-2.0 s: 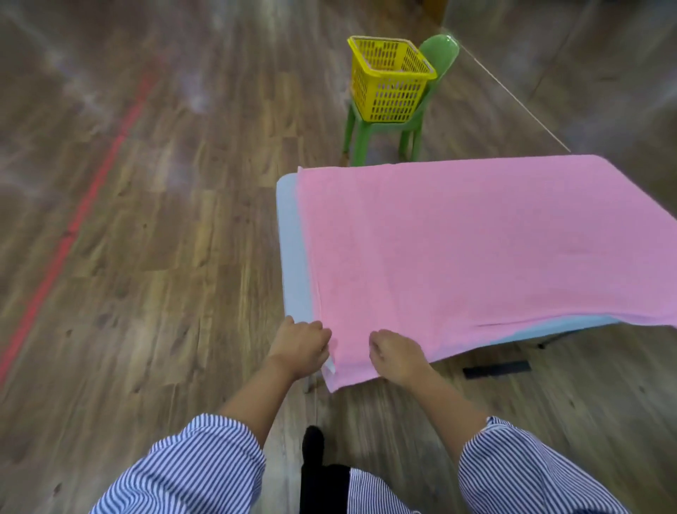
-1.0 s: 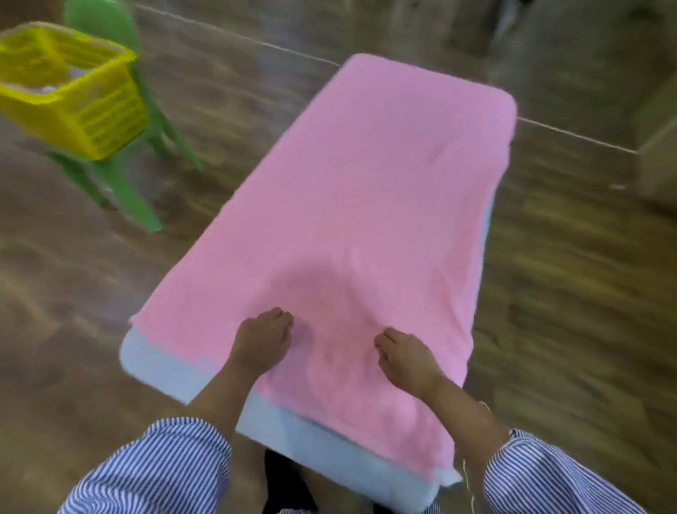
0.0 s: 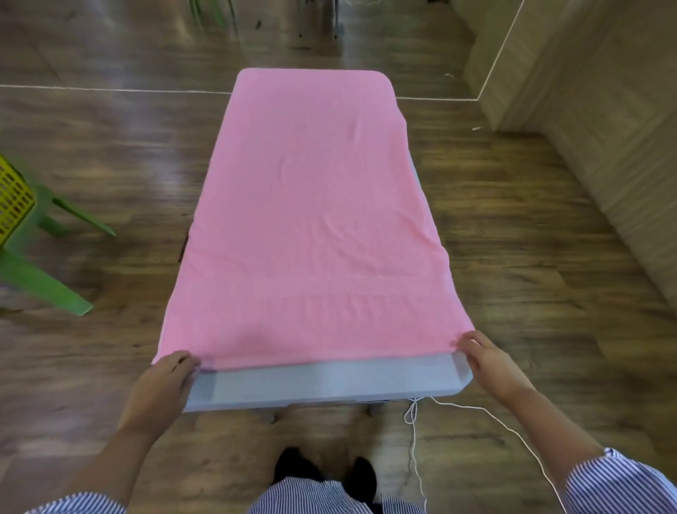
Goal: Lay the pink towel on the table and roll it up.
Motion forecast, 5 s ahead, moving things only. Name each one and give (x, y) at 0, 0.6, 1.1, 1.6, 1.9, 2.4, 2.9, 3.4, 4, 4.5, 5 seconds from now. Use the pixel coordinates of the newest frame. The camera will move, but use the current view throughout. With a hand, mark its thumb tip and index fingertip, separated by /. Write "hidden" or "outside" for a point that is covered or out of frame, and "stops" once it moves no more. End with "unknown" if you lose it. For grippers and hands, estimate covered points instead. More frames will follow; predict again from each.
left hand: (192, 371)/(192, 368) (169, 380)/(181, 369) (173, 382)/(183, 370) (174, 359)/(182, 350) (192, 365)/(198, 352) (174, 377)/(191, 358) (197, 365)/(197, 356) (183, 365)/(195, 352) (198, 359)/(209, 344) (192, 359)/(210, 345) (200, 364)/(214, 348)
right hand: (472, 359)/(456, 347) (474, 370)/(465, 362) (469, 364)/(462, 359) (458, 349)/(456, 345) (463, 361)/(454, 347) (460, 356)/(460, 363) (454, 362)/(448, 347) (450, 353)/(454, 358) (455, 362)/(443, 345) (455, 350)/(446, 339) (448, 346)/(438, 341)

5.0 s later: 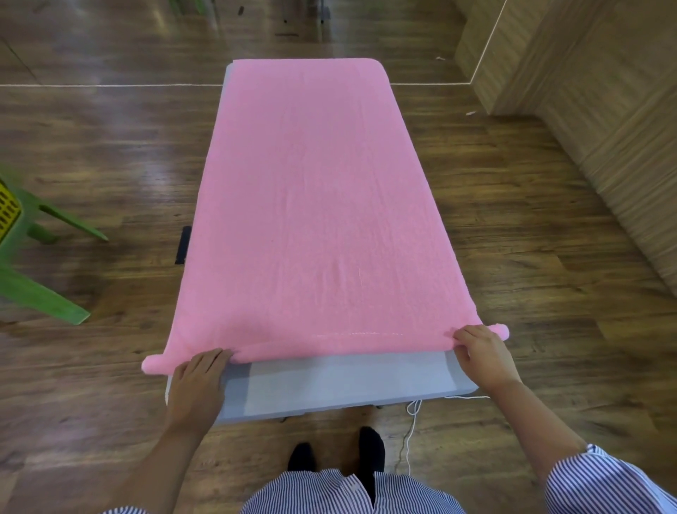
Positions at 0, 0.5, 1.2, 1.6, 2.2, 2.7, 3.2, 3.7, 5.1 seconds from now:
pink towel: (315, 218) (316, 218) (317, 220) (316, 217) (317, 218) (317, 220) (318, 222) (319, 231) (314, 238)
left hand: (213, 379)/(225, 359) (224, 365)/(230, 352) (211, 368)/(229, 348) (240, 357)/(243, 345) (229, 361)/(243, 347) (229, 369)/(242, 352) (243, 365)/(244, 352) (242, 372)/(243, 368) (191, 375)/(208, 365)
right hand: (465, 346)/(453, 341) (467, 350)/(459, 337) (472, 345)/(460, 325) (463, 357)/(448, 330) (468, 339)/(458, 323) (468, 348)/(451, 331) (463, 344)/(454, 327) (464, 350)/(452, 339) (465, 362)/(454, 351)

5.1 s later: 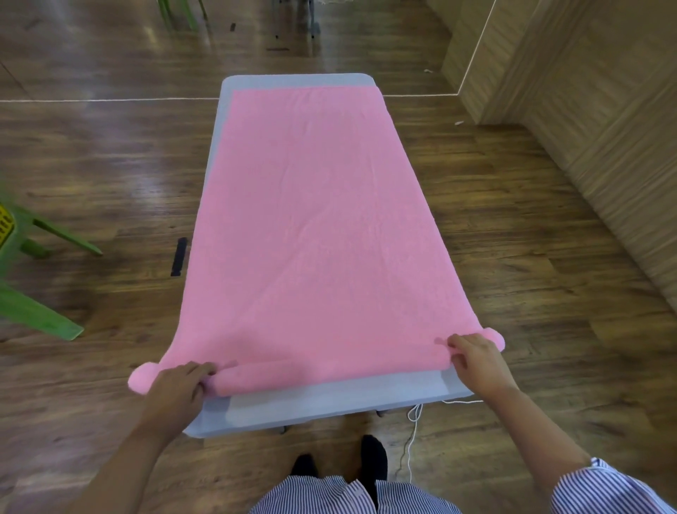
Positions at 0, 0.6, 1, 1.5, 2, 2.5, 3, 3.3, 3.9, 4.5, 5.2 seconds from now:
left hand: (195, 385)/(211, 374) (201, 393)/(203, 375) (205, 379)/(211, 363) (221, 376)/(226, 364) (231, 367)/(231, 353) (209, 370)/(211, 365) (221, 381)/(225, 362) (226, 376)/(226, 372) (213, 373)/(213, 360) (217, 364)/(222, 349) (219, 370)/(222, 355)
right hand: (466, 364)/(454, 353) (473, 375)/(459, 349) (470, 351)/(460, 335) (456, 349)/(446, 340) (463, 352)/(451, 331) (443, 353)/(430, 341) (450, 364)/(440, 339) (451, 352)/(437, 340) (455, 354)/(448, 334) (468, 356)/(454, 340) (461, 364)/(448, 340)

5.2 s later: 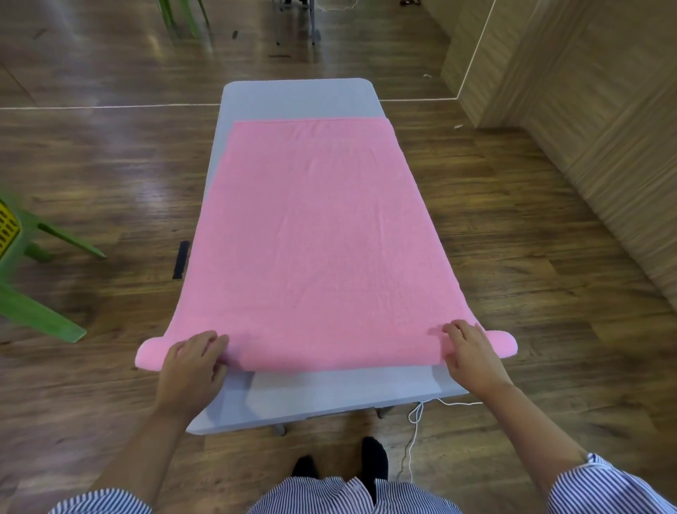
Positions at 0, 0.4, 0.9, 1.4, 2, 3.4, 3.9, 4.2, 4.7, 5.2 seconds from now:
pink towel: (316, 249) (317, 250) (319, 248) (320, 253) (320, 251) (321, 253) (316, 265) (313, 274) stops
left hand: (219, 367)/(222, 353) (219, 376)/(222, 363) (247, 366)/(250, 347) (245, 363)/(245, 347) (236, 363)/(242, 351) (227, 371)/(228, 344) (214, 361)/(221, 359) (205, 370)/(213, 369) (220, 380)/(218, 365) (222, 378)/(218, 360)
right hand: (458, 361)/(445, 338) (454, 366)/(442, 341) (451, 364)/(434, 338) (448, 357)/(438, 339) (446, 353)/(437, 338) (447, 351)/(448, 327) (443, 354)/(437, 335) (437, 361)/(429, 348) (444, 366)/(437, 347) (449, 362)/(438, 338)

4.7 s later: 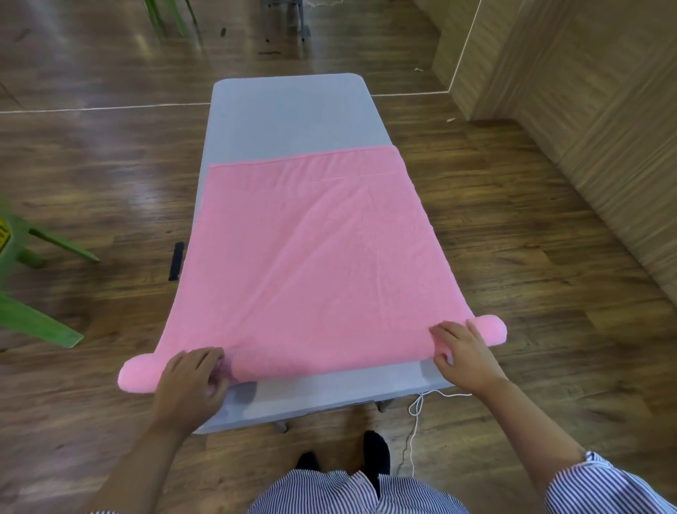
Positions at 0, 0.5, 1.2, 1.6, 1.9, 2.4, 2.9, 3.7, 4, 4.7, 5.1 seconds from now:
pink towel: (311, 270) (312, 270) (311, 273) (313, 267) (313, 267) (313, 269) (313, 268) (317, 277) (318, 280) (302, 291) (308, 291)
left hand: (219, 379)/(217, 364) (221, 377)/(217, 359) (215, 366)/(219, 356) (222, 371)/(215, 349) (216, 365)/(214, 359) (222, 371)/(210, 352) (228, 354)/(225, 337) (221, 369)/(214, 345) (219, 353)/(223, 351) (184, 391)/(190, 369) (203, 382)/(208, 355)
right hand: (442, 357)/(434, 339) (447, 353)/(436, 330) (442, 351)/(433, 335) (444, 354)/(440, 328) (444, 345)/(436, 325) (458, 352)/(448, 327) (457, 344)/(446, 321) (452, 348)/(445, 324) (457, 345)/(446, 328) (431, 346)/(423, 328) (451, 350)/(444, 335)

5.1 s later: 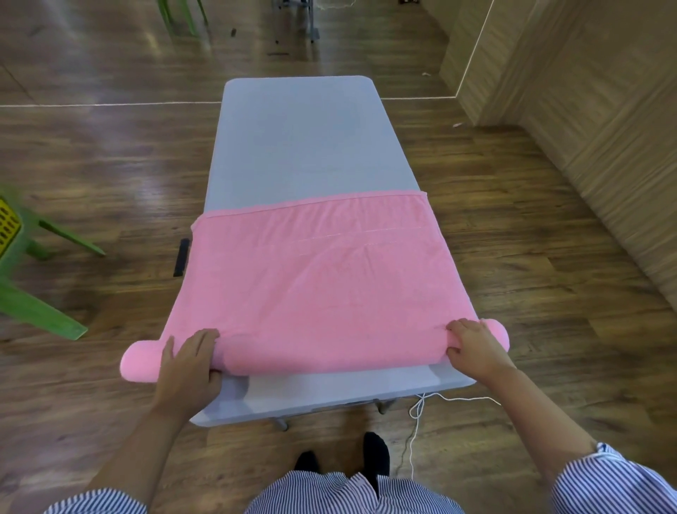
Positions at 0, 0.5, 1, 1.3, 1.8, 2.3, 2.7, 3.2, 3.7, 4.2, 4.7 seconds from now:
pink towel: (316, 288) (319, 288) (319, 285) (320, 284) (321, 284) (322, 286) (324, 290) (324, 289) (324, 292) (326, 303) (324, 298)
left hand: (211, 375)/(216, 349) (232, 375)/(225, 356) (228, 371)/(225, 353) (232, 389)/(233, 351) (231, 385)/(233, 346) (242, 365)/(247, 335) (264, 362)/(271, 344) (257, 376)/(256, 343) (250, 359)/(248, 336) (250, 366)/(251, 345) (245, 365)/(241, 343)
right hand: (456, 351)/(450, 337) (452, 343)/(441, 328) (456, 340)/(438, 320) (446, 340)/(430, 312) (443, 327)/(424, 308) (427, 337)/(409, 308) (414, 335)/(392, 315) (423, 339)/(415, 311) (430, 321)/(422, 300) (435, 329)/(427, 309) (436, 335)/(428, 308)

